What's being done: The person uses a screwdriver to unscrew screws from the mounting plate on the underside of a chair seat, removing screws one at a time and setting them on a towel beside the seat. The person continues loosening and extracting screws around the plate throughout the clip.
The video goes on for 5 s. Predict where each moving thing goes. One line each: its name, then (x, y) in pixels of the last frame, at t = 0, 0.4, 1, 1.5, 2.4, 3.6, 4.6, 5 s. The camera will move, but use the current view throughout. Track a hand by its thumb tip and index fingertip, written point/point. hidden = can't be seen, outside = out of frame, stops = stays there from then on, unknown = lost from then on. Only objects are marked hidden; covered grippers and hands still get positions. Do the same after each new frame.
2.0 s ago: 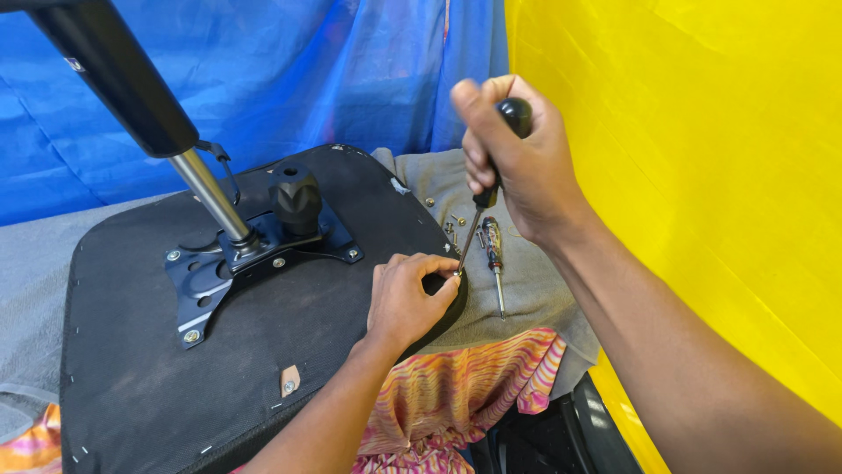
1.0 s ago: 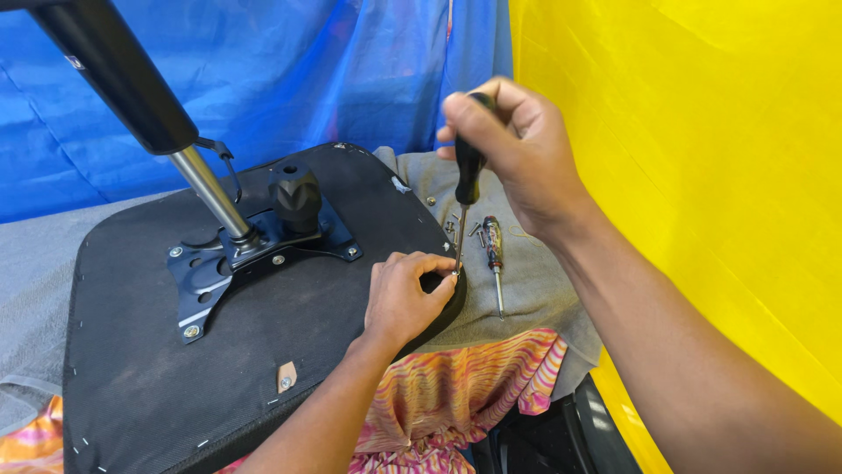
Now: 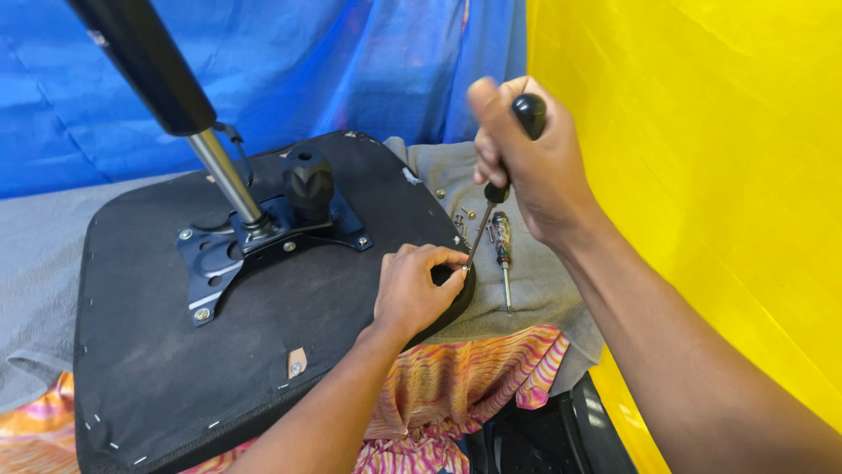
black-handled screwdriver: (497, 190) (493, 192) (480, 186) (471, 184) (456, 189) (461, 187) (460, 191) (454, 192)
small silver screw: (466, 269) (463, 269) (461, 267) (450, 268) (440, 271) (447, 270) stops
right hand: (471, 87)/(486, 112) (468, 101)/(496, 108) (499, 91)/(465, 110) (492, 94)/(469, 100) (474, 101)/(461, 115) (484, 98)/(471, 114) (442, 120)/(477, 112) (448, 113)/(468, 115)

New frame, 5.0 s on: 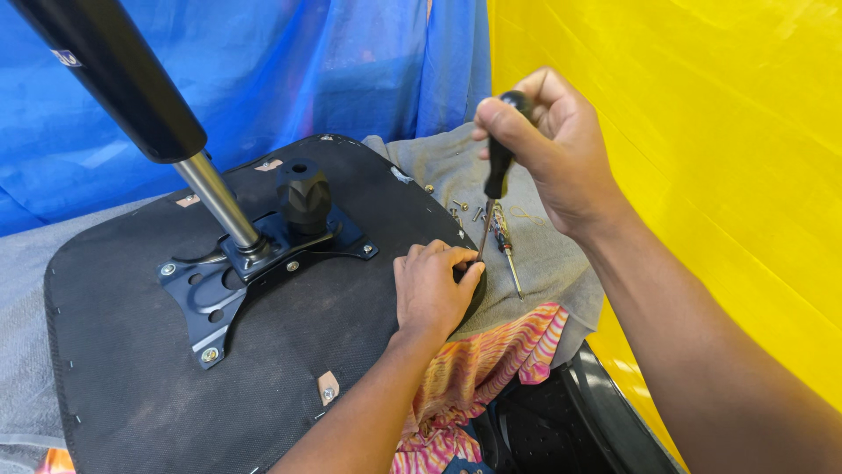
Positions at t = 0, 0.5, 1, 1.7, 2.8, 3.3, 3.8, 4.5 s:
black-handled screwdriver: (496, 184) (511, 186) (514, 185) (502, 182) (507, 183) (506, 190) stops
right hand: (491, 106)/(503, 107) (492, 121)/(520, 117) (498, 107)/(523, 110) (526, 89)/(481, 113) (544, 99)/(493, 121) (488, 128)/(515, 133) (513, 101)/(503, 129) (562, 90)/(493, 139)

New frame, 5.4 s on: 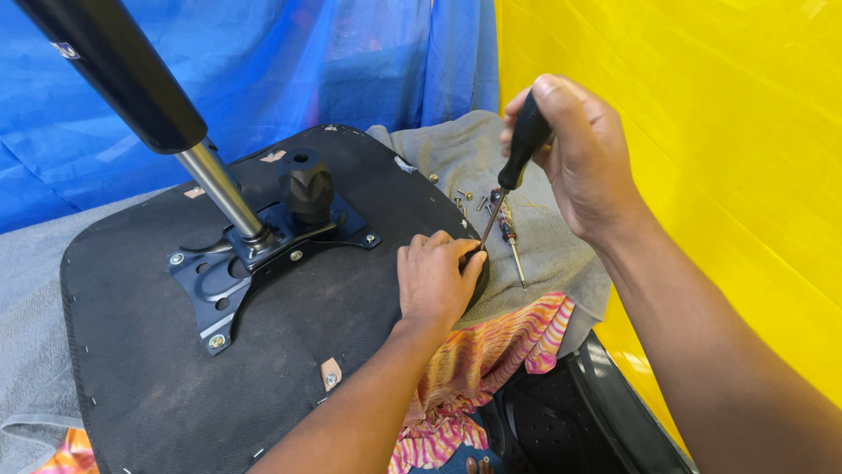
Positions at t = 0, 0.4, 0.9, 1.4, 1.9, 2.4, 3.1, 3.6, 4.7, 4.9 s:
right hand: (545, 78)/(521, 112) (552, 67)/(498, 99) (546, 69)/(512, 100) (512, 87)/(530, 117) (576, 70)/(531, 110) (550, 77)/(513, 126) (562, 71)/(507, 115) (533, 85)/(484, 117) (517, 67)/(513, 126) (528, 59)/(512, 119)

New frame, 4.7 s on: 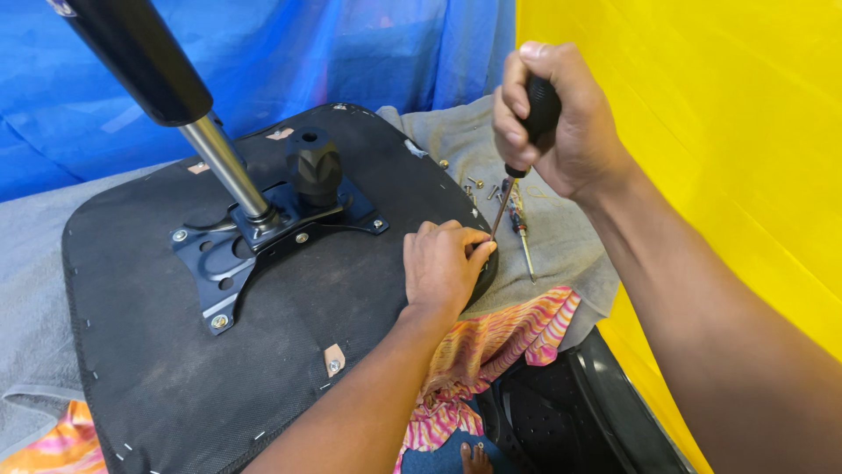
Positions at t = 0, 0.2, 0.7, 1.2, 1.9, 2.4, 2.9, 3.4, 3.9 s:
right hand: (535, 46)/(528, 110) (548, 38)/(528, 103) (544, 37)/(509, 80) (541, 24)/(521, 83) (607, 3)/(565, 81) (505, 48)/(519, 100) (501, 37)/(505, 96) (524, 40)/(530, 93) (514, 50)/(522, 115)

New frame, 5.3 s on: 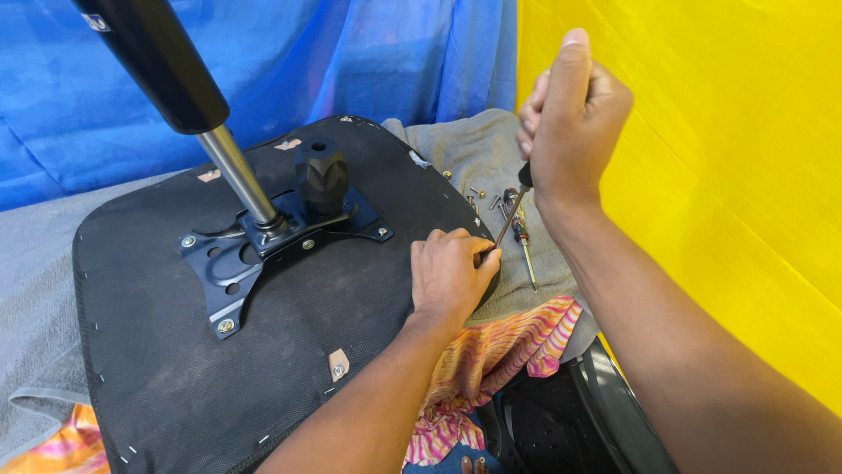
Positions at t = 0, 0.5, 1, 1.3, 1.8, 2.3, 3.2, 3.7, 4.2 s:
black-handled screwdriver: (528, 174) (548, 168) (520, 231) (542, 247) (543, 156) (514, 236) (556, 314) (533, 397) (529, 334)
black chair seat with mounting plate and gas lift: (287, 265) (287, 265) (287, 265) (287, 265) (287, 265) (291, 267) (294, 276) (264, 284) (282, 281)
left hand: (499, 255)/(491, 248) (491, 256)/(486, 252) (454, 261)/(445, 242) (457, 260)/(448, 241) (467, 273)/(467, 253) (317, 313)/(310, 305) (94, 385)/(56, 424) (47, 353)/outside (92, 390)/outside
right hand: (577, 38)/(551, 107) (503, 102)/(524, 120) (509, 238)/(513, 221) (501, 219)/(509, 207) (522, 54)/(533, 103) (450, 230)/(482, 213) (472, 275)/(521, 298) (439, 343)/(475, 371) (453, 287)/(484, 319)

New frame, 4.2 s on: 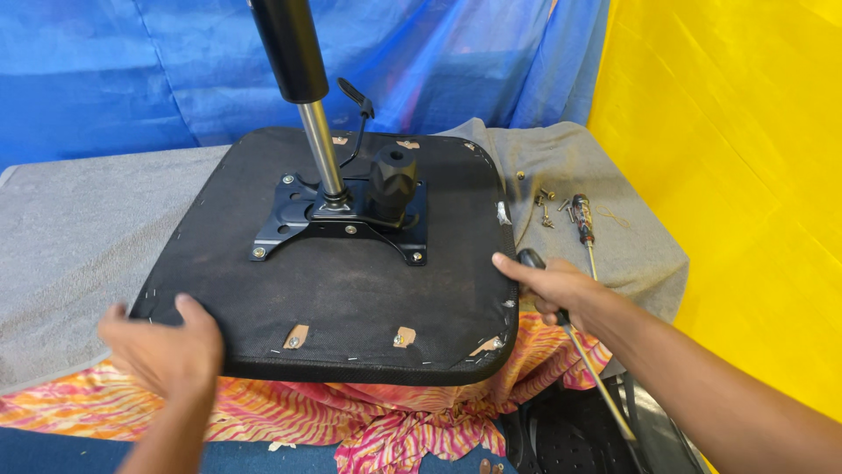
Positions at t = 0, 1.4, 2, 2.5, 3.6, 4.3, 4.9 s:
black-handled screwdriver: (564, 321) (459, 180) (422, 192) (434, 182) (435, 182) (438, 183) (420, 190)
left hand: (186, 299)/(112, 311) (399, 252)/(405, 249) (413, 271)/(410, 262) (409, 272)/(409, 261) (394, 274)/(403, 258) (386, 269)/(400, 261) (380, 270)/(394, 259)
right hand: (497, 266)/(522, 303) (422, 85)/(452, 120) (437, 75)/(413, 118) (462, 39)/(429, 107) (475, 61)/(419, 114) (480, 73)/(418, 105) (435, 86)/(403, 127)

